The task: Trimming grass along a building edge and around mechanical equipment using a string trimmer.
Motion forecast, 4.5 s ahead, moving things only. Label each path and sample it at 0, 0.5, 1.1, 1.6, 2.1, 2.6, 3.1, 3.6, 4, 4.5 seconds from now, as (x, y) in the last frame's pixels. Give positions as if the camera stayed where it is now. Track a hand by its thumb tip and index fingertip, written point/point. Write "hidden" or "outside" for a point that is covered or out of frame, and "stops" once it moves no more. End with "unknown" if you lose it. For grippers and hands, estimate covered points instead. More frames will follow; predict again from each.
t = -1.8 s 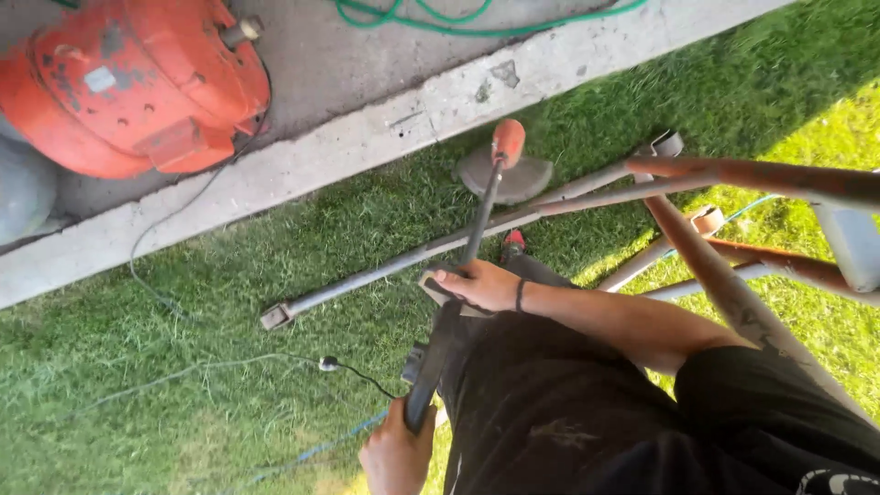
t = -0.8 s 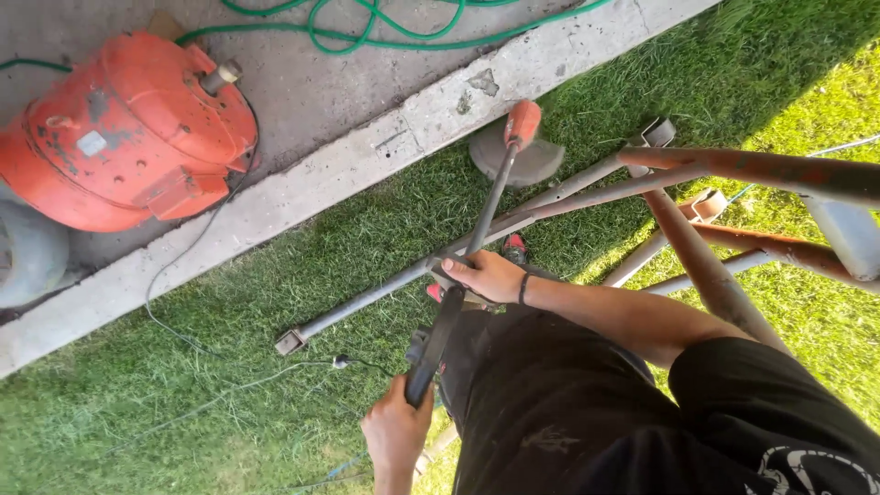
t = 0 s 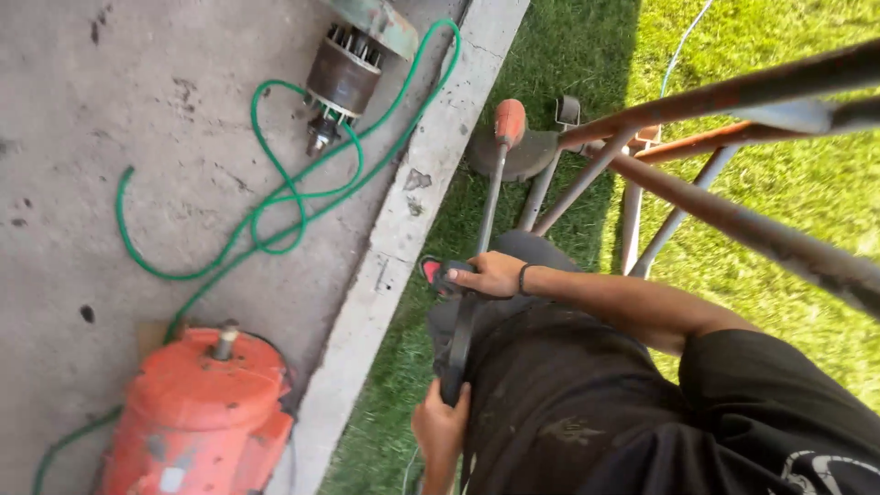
string trimmer with orange head: (485, 234) (482, 172) (552, 40) outside outside outside outside outside outside outside
left hand: (468, 385)/(451, 392) (463, 332)/(444, 327) (524, 192)/(500, 201) (536, 79)/(510, 98) outside/(554, 17) outside outside outside outside outside
right hand: (449, 273)/(472, 290) (433, 208)/(472, 226) (505, 64)/(540, 91) outside outside outside outside outside outside outside

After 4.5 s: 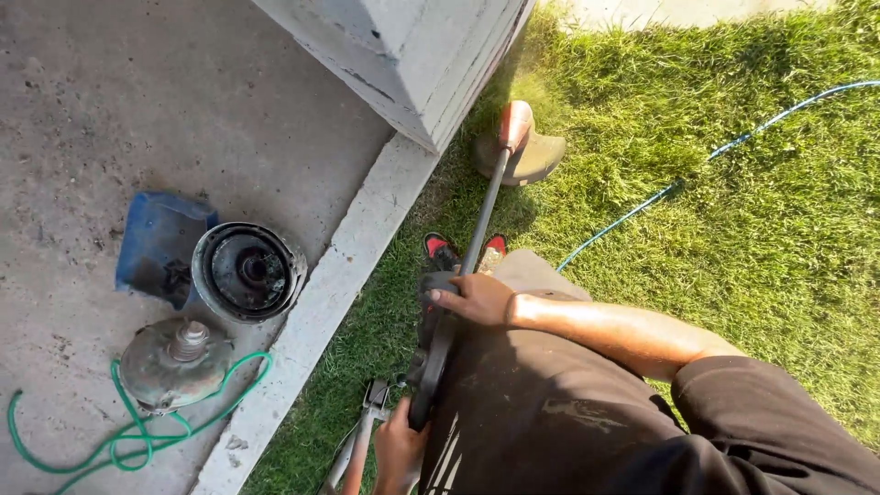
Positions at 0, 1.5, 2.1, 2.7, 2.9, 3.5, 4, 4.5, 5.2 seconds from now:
string trimmer with orange head: (476, 241) (577, 143) (594, 165) (666, 142) (735, 123) (795, 130) (860, 104) outside outside
left hand: (433, 415)/(416, 413) (552, 323)/(536, 312) (533, 350)/(524, 331) (575, 315)/(564, 290) (642, 305)/(631, 284) (712, 302)/(695, 283) (737, 276)/(731, 245) outside outside
right hand: (432, 294)/(446, 306) (570, 176)/(580, 197) (585, 191)/(597, 216) (656, 160)/(672, 189) (734, 140)/(749, 172) (803, 143)/(778, 181) (862, 118)/(857, 154) outside outside

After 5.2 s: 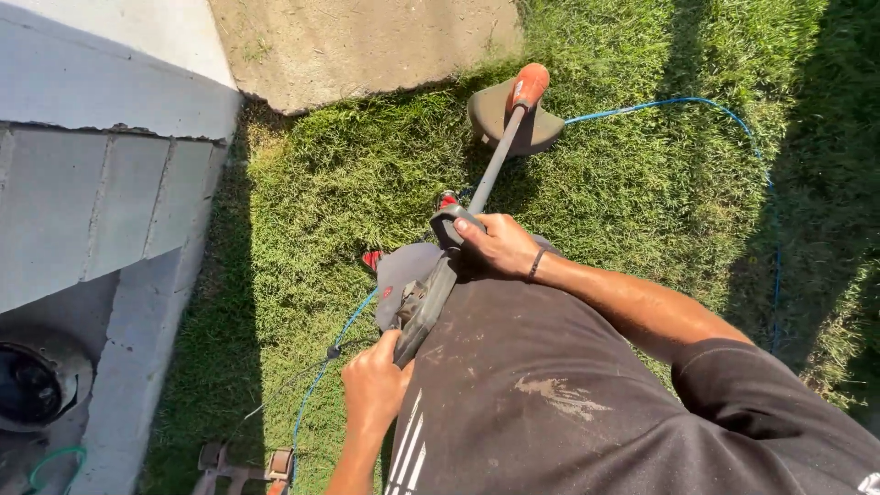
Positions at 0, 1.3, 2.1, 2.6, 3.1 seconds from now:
string trimmer with orange head: (478, 199) (355, 265) (357, 259) (328, 273) (362, 265)
left hand: (411, 363)/(401, 339) (386, 436)/(372, 423) (360, 438)/(353, 415) (361, 443)/(349, 427) (354, 437)/(352, 416)
right hand: (458, 222)/(467, 245) (340, 303)/(377, 304) (337, 294)/(377, 298) (313, 313)/(347, 318) (341, 299)/(382, 303)

